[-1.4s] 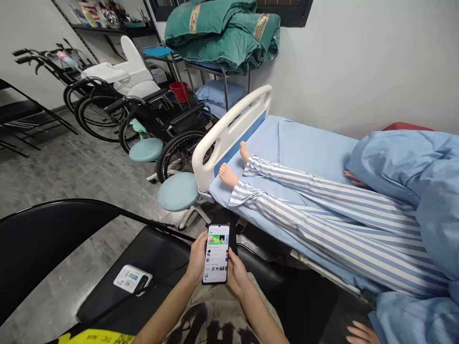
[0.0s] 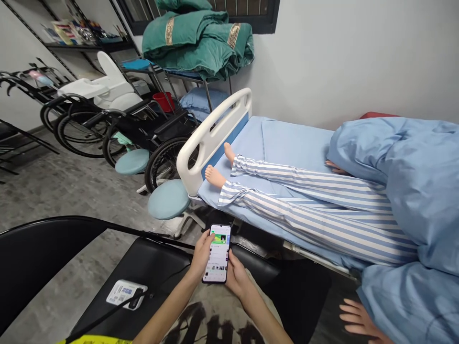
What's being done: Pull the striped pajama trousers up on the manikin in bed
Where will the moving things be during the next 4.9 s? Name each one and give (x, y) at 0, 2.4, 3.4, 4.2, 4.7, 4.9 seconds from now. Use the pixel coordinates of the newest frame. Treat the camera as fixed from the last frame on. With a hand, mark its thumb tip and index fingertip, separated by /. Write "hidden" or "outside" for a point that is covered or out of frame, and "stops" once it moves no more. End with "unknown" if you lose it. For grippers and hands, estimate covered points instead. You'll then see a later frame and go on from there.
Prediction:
right hand: (228, 249)/(215, 253) (249, 262)/(247, 261) (251, 229)/(249, 235) (257, 190)/(258, 193) (254, 160)/(254, 165) (255, 155)/(255, 159)

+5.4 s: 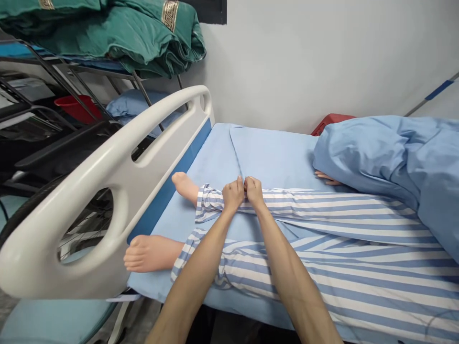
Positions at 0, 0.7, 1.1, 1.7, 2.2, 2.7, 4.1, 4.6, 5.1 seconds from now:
left hand: (240, 174)/(245, 187) (243, 180)/(244, 191) (260, 162)/(258, 174) (265, 180)/(266, 187) (283, 169)/(283, 180) (284, 180)/(285, 184) (307, 186)/(307, 188) (322, 167)/(323, 174) (325, 180)/(327, 185)
right hand: (246, 179)/(248, 187) (253, 179)/(251, 187) (265, 173)/(267, 183) (268, 178)/(268, 185) (288, 171)/(292, 183) (289, 174)/(286, 182) (309, 179)/(307, 183) (330, 173)/(329, 184) (334, 174)/(333, 181)

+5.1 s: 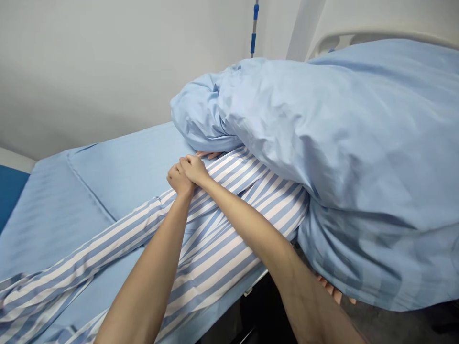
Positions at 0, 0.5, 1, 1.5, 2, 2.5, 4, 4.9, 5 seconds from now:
left hand: (184, 166)/(188, 170) (190, 165)/(193, 172) (201, 154)/(207, 159) (204, 157)/(209, 161) (198, 144)/(207, 149) (213, 154)/(217, 159) unknown
right hand: (180, 158)/(183, 166) (196, 156)/(197, 164) (202, 145)/(206, 156) (209, 148)/(212, 157) (212, 146)/(216, 156) (215, 138)/(214, 147) (161, 184)/(170, 183) (54, 244)/(66, 254) (52, 237)/(62, 251)

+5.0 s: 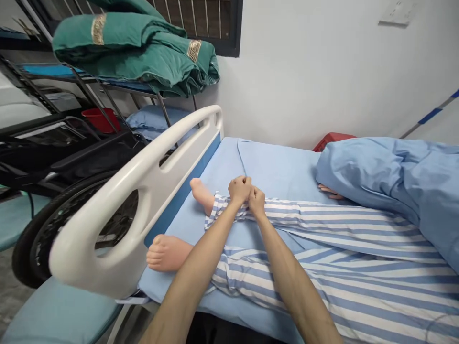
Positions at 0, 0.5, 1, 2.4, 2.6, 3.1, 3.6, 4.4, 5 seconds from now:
left hand: (245, 180)/(246, 186) (251, 187)/(251, 191) (261, 186)/(263, 192) (284, 176)/(285, 184) (279, 185)/(282, 194) (279, 188)/(281, 196) (286, 181)/(289, 191) (286, 193)/(285, 197) (308, 195)/(306, 202)
right hand: (251, 186)/(249, 195) (254, 185)/(253, 194) (273, 186)/(273, 194) (284, 187)/(285, 194) (285, 187)/(285, 194) (291, 183)/(285, 192) (289, 191)/(282, 197) (308, 194)/(302, 200) (321, 192)/(307, 198)

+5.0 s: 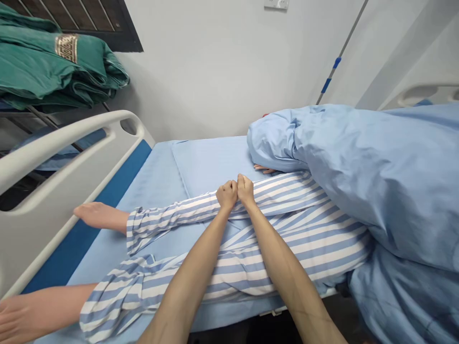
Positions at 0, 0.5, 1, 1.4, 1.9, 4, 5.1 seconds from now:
left hand: (232, 181)/(235, 188) (234, 185)/(234, 188) (231, 170)/(237, 182) (242, 174)/(246, 184) (241, 174)/(245, 186) (265, 172)/(262, 182) (263, 175)/(259, 184)
right hand: (240, 175)/(233, 184) (234, 173)/(234, 180) (245, 172)/(241, 180) (245, 171)/(244, 177) (255, 169)/(253, 176) (265, 159)/(266, 167) (279, 163)/(277, 171)

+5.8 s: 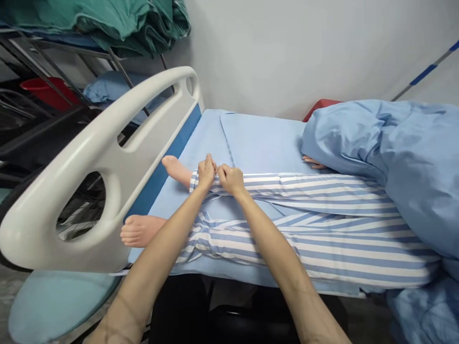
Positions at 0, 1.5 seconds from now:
left hand: (209, 154)/(212, 167) (310, 154)/(307, 165)
right hand: (219, 169)/(219, 176) (347, 148)/(341, 160)

